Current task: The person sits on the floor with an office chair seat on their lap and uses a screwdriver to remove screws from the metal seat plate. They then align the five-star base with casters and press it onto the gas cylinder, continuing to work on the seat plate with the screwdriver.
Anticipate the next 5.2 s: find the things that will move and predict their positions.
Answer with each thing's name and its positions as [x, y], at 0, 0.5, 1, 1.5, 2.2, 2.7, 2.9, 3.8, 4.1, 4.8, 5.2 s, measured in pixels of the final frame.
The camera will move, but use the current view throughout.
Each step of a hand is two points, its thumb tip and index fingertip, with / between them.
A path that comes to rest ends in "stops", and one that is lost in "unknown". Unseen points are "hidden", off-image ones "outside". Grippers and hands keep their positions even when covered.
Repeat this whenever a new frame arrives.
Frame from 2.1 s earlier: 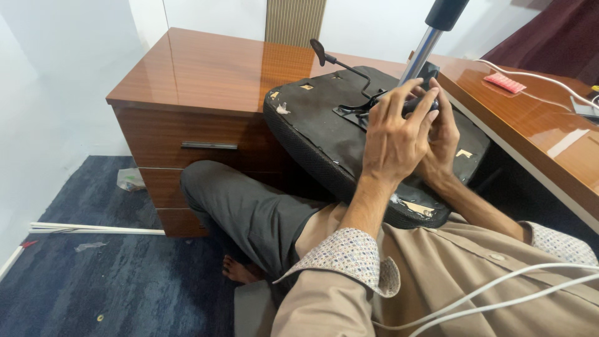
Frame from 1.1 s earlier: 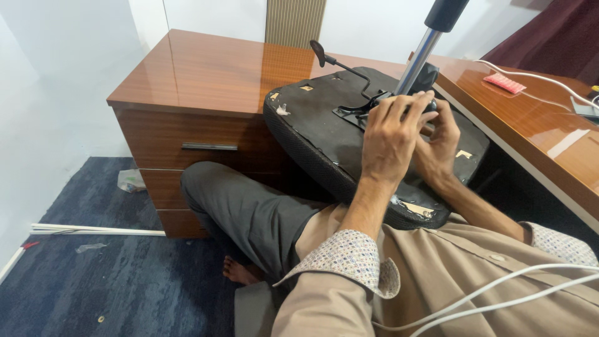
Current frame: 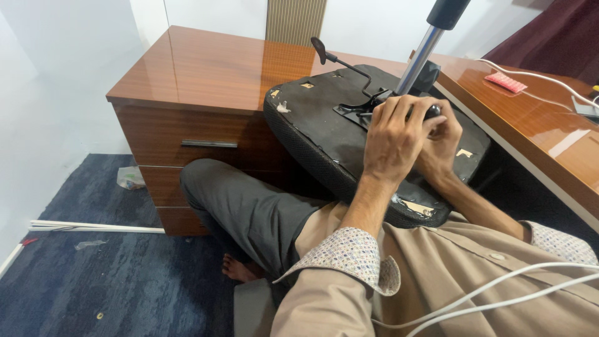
left hand: [442, 121]/[431, 98] [443, 124]/[429, 99] [445, 121]/[429, 95] [434, 112]/[436, 91] [447, 124]/[434, 91] [433, 117]/[441, 90] [441, 121]/[435, 92] [429, 117]/[440, 81] [434, 119]/[437, 94] [435, 119]/[435, 90] [435, 121]/[431, 94]
right hand: [401, 117]/[418, 101] [404, 114]/[421, 103] [406, 117]/[422, 102] [406, 120]/[422, 96] [407, 117]/[427, 99] [407, 117]/[426, 91] [407, 114]/[422, 97] [411, 112]/[425, 96] [401, 114]/[421, 97] [407, 121]/[427, 96] [402, 117]/[428, 98]

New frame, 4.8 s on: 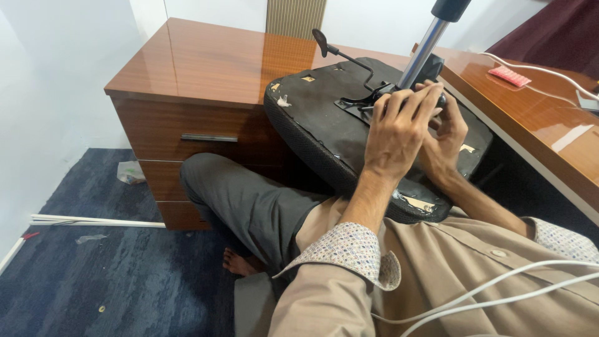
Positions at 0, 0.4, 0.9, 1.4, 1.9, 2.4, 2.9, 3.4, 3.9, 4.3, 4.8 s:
left hand: [436, 113]/[437, 83] [436, 115]/[432, 87] [443, 119]/[436, 85] [445, 117]/[440, 87] [439, 114]/[440, 84] [429, 112]/[444, 83] [442, 106]/[438, 83] [443, 113]/[437, 88] [448, 116]/[438, 91] [444, 116]/[437, 91] [434, 112]/[439, 88]
right hand: [408, 115]/[429, 89] [403, 111]/[429, 92] [403, 112]/[426, 92] [407, 107]/[430, 83] [411, 107]/[433, 82] [407, 110]/[424, 83] [409, 107]/[435, 76] [407, 110]/[429, 91] [406, 107]/[419, 93] [405, 108]/[427, 89] [411, 109]/[429, 89]

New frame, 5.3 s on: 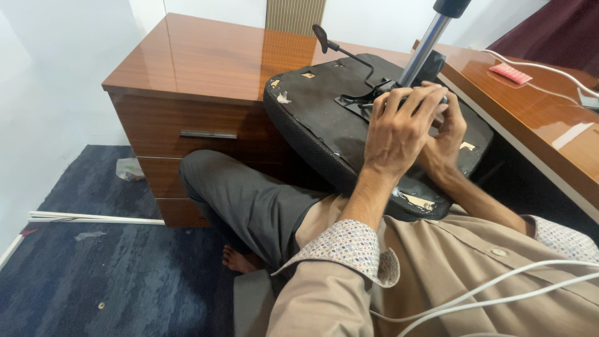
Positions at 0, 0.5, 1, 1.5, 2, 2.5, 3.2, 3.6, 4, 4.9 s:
black-handled screwdriver: [414, 102] [413, 104] [413, 108] [413, 104] [413, 100] [413, 102] [413, 100] [444, 96] [439, 120] [412, 87]
black office chair seat with gas cylinder and five-star base: [376, 122] [376, 122] [376, 122] [376, 122] [376, 122] [376, 122] [376, 122] [376, 122] [376, 122] [370, 86]
left hand: [443, 110]/[441, 90] [441, 111]/[441, 84] [444, 118]/[438, 91] [447, 119]/[450, 85] [431, 113]/[444, 87] [437, 114]/[441, 91] [430, 111]/[445, 86] [419, 104]/[420, 82] [312, 120]/[270, 139] [302, 102]/[301, 128]
right hand: [404, 114]/[426, 88] [405, 113]/[428, 88] [403, 111]/[426, 97] [405, 111]/[421, 90] [407, 109]/[431, 78] [404, 105]/[427, 85] [403, 109]/[421, 82] [454, 78]/[457, 78] [408, 92]/[424, 92] [367, 70]/[386, 58]

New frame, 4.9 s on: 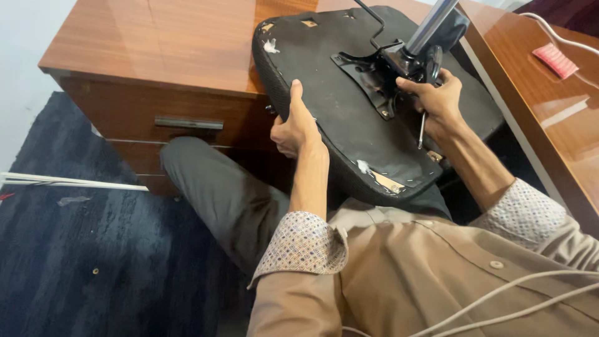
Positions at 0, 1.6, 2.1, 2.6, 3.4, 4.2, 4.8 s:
black-handled screwdriver: [430, 92] hidden outside outside outside outside outside
black office chair seat with gas cylinder and five-star base: [379, 89] [363, 29] outside [373, 1] outside stops
left hand: [297, 83]/[294, 108] [351, 39]/[328, 23] [360, 39]/[334, 15] [374, 66]/[348, 35] [392, 74]/[365, 68] outside outside

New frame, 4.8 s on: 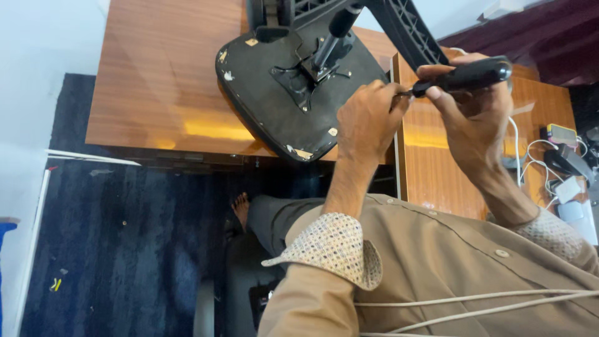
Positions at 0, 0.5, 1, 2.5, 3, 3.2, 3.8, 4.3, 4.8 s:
black-handled screwdriver: [440, 83] [523, 27] [514, 45] [465, 37] [473, 57] [481, 56] [479, 56] [479, 53] [470, 52]
left hand: [409, 97]/[400, 92] [438, 73]/[405, 69] [430, 79]/[420, 85] [458, 55]/[462, 22] [465, 70]/[468, 37] [473, 65]/[475, 37] [465, 67]/[472, 41] [470, 64]/[469, 35] [458, 65]/[461, 35]
right hand: [431, 90]/[455, 65] [525, 30]/[552, 2] [507, 46]/[538, 19] [486, 38]/outside [477, 64]/[507, 44] [488, 61]/[518, 29] [485, 60]/[503, 37] [476, 59]/[499, 43] [472, 62]/[499, 28]

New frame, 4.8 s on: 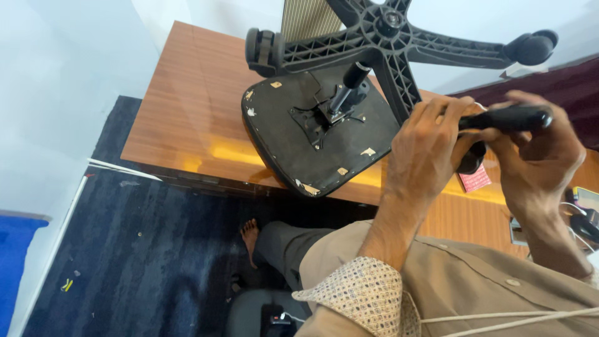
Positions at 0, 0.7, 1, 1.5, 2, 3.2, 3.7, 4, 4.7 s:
black-handled screwdriver: [479, 122] [470, 120] [476, 123] [461, 121] [459, 118] [469, 113] [488, 97] [489, 109] [491, 109]
left hand: [467, 132]/[469, 106] [465, 131]/[462, 102] [459, 134]/[466, 108] [453, 130]/[446, 112] [458, 130]/[444, 99] [461, 126]/[448, 96] [483, 116]/[474, 76] [471, 121]/[473, 98] [474, 124]/[477, 96]
right hand: [482, 130]/[509, 103] [479, 129]/[505, 106] [478, 132]/[505, 98] [461, 125]/[477, 103] [462, 123]/[487, 100] [467, 118]/[493, 95] [495, 106]/[526, 64] [477, 113]/[512, 85] [493, 116]/[515, 91]

